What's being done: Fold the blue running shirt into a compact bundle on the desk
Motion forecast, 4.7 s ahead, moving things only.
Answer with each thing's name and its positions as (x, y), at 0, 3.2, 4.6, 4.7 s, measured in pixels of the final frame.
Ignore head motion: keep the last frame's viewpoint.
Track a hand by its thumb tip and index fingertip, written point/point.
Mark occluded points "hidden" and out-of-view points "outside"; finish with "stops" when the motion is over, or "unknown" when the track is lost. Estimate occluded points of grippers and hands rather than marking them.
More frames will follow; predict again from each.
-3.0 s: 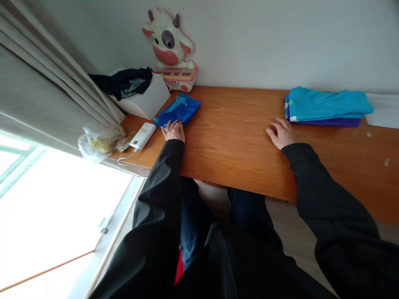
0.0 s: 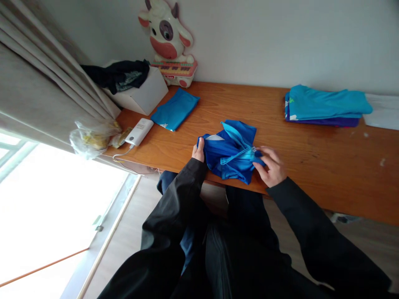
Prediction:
blue marathon running shirt: (229, 152) (284, 187) (286, 185) (283, 181)
left hand: (202, 133)/(209, 141) (254, 201)/(250, 182) (233, 172)/(237, 159) (229, 161)/(234, 147)

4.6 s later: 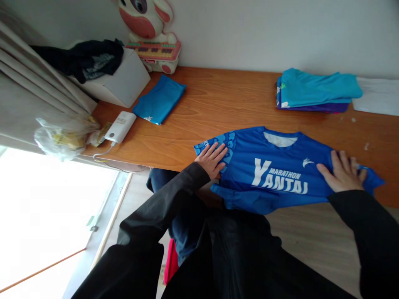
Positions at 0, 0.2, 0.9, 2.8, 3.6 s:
blue marathon running shirt: (277, 174) (274, 171) (259, 163) (252, 162) (250, 159)
left hand: (225, 165)/(229, 151) (221, 154)/(225, 139) (205, 158)/(205, 134) (211, 122)/(203, 115) (222, 146)/(219, 133)
right hand: (321, 162)/(337, 151) (316, 158)/(331, 147) (298, 154)/(312, 141) unknown

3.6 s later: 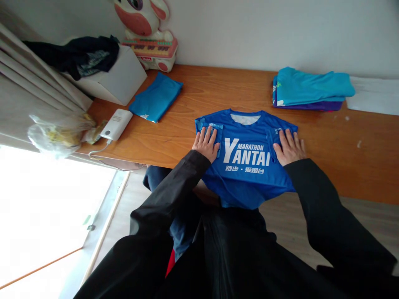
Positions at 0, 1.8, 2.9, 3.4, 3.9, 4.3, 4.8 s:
blue marathon running shirt: (246, 156) (253, 146) (247, 143) stops
left hand: (219, 143)/(215, 130) (193, 142)/(186, 122) (198, 136)/(191, 135) (195, 133)/(194, 137) (200, 137)/(194, 145) (201, 140)/(195, 139) unknown
right hand: (273, 146)/(280, 131) (300, 152)/(312, 134) (295, 133)/(298, 138) (295, 135)/(298, 137) (297, 135)/(298, 141) (300, 135)/(303, 138) (299, 135)/(303, 137)

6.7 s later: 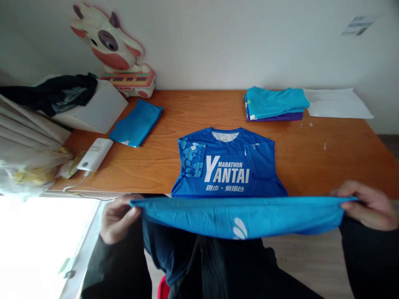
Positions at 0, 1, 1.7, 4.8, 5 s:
blue marathon running shirt: (229, 183) (229, 164) (229, 165) (230, 153) (230, 152)
left hand: (142, 204)/(140, 205) (161, 175)/(159, 175) (178, 187)/(168, 191) (180, 149)/(181, 145) (182, 149)/(182, 144)

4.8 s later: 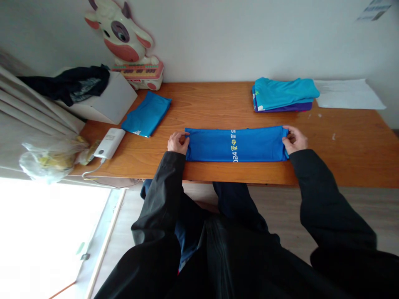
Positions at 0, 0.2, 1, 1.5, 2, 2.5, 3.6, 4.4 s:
blue marathon running shirt: (236, 145) (236, 144) (236, 144) (227, 148) (225, 150) (225, 150) (220, 155) (215, 157)
left hand: (189, 139)/(190, 135) (191, 139)/(190, 134) (200, 147)/(193, 133) (191, 157)/(183, 144) (175, 176)/(179, 184) (185, 172)/(190, 183) (174, 178)/(179, 186) unknown

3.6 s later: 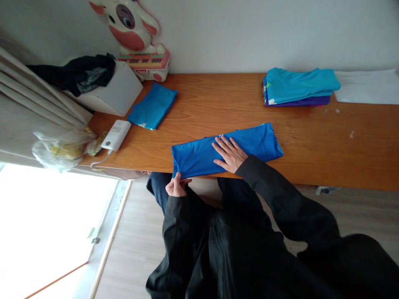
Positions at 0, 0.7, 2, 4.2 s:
blue marathon running shirt: (226, 150) (220, 152) hidden (235, 144)

